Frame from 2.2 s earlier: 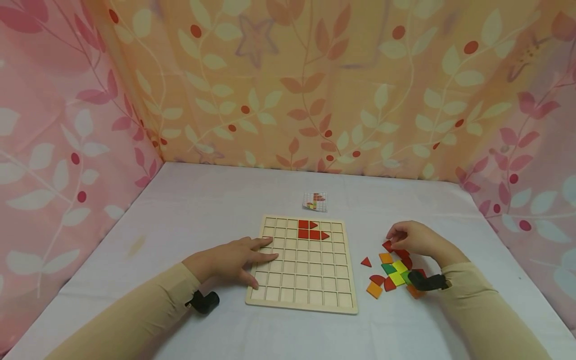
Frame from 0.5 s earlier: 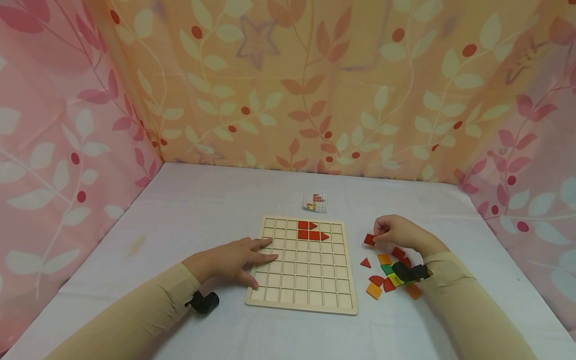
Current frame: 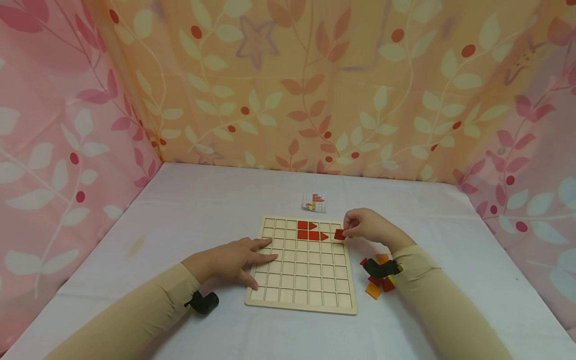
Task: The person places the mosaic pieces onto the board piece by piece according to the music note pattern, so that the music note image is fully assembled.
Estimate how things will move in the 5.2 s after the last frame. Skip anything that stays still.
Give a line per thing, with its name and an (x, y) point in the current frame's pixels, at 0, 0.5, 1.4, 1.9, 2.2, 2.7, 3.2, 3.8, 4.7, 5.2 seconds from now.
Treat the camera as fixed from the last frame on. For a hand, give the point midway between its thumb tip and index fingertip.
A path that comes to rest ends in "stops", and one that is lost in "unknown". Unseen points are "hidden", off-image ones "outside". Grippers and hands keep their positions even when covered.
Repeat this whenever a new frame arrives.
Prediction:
red square tile: (340, 235) (312, 239) (302, 245) stops
red square tile: (399, 254) (399, 254) (399, 254) (399, 254) (399, 254) (399, 254) (399, 254) (399, 254) (397, 252) (379, 244)
right hand: (343, 234) (315, 238) (303, 244) (304, 245) (306, 245) (328, 235) (362, 239) (395, 249) (396, 255) (378, 246)

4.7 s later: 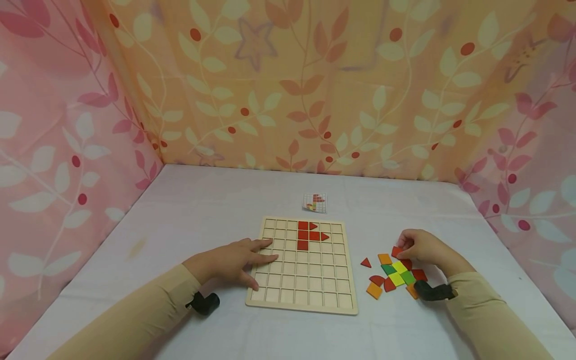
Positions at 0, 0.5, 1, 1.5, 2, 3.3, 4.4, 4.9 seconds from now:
red square tile: (398, 252) (379, 244) (346, 238) (321, 240) (314, 245) stops
right hand: (397, 255) (379, 246) (347, 237) (322, 239) (315, 243) (332, 239) (409, 262) (421, 276)

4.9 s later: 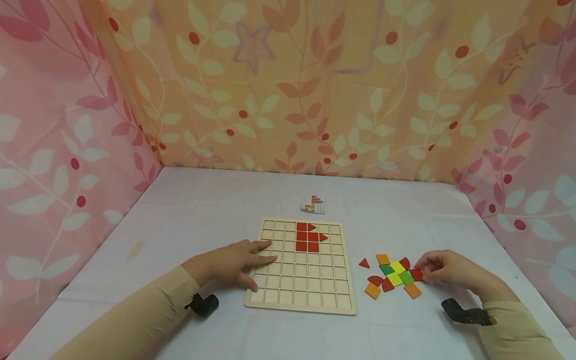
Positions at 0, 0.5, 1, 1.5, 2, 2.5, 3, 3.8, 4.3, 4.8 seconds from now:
red square tile: (417, 275) (418, 278) (417, 273) (382, 247) (342, 242) (326, 245) stops
right hand: (418, 276) (420, 281) (418, 274) (383, 248) (344, 242) (327, 243) (326, 246) (348, 245) (364, 258) (365, 265)

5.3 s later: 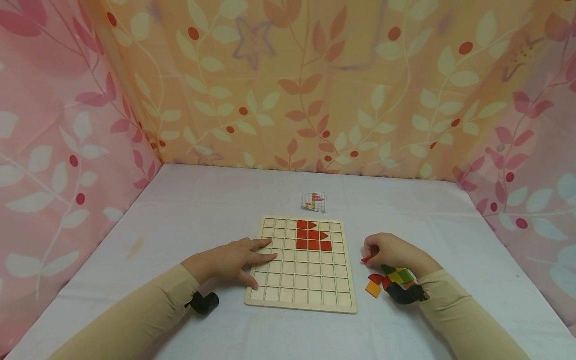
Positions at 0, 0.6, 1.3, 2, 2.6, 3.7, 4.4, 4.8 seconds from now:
red triangle tile: (366, 259) (352, 243) (336, 247) stops
orange square tile: (384, 258) (384, 258) (384, 258) (384, 258) (384, 258) (384, 258) (383, 257) (360, 248)
right hand: (367, 263) (350, 250) (337, 248) (337, 248) (343, 244) (385, 260) (385, 259) (360, 247)

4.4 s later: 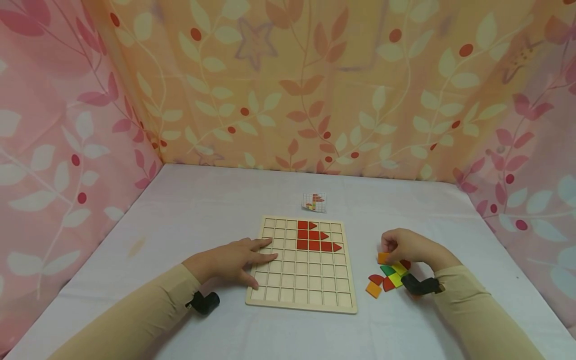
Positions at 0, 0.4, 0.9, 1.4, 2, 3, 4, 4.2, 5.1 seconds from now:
orange square tile: (383, 257) (360, 248) (322, 247) (305, 253) (301, 256) stops
right hand: (385, 260) (360, 247) (322, 246) (306, 250) (302, 254) (332, 249) (389, 266) (398, 270) (407, 284)

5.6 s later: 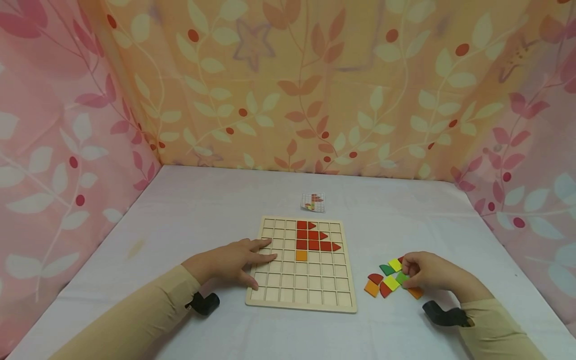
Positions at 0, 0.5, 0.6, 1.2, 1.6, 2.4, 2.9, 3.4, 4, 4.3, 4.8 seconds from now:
light green square tile: (402, 278) (400, 276) (396, 271) (345, 256) (312, 259) (301, 268) stops
right hand: (404, 284) (402, 275) (397, 270) (345, 256) (315, 258) (301, 266) (303, 267) (300, 271) (300, 269) (300, 270) (324, 257)

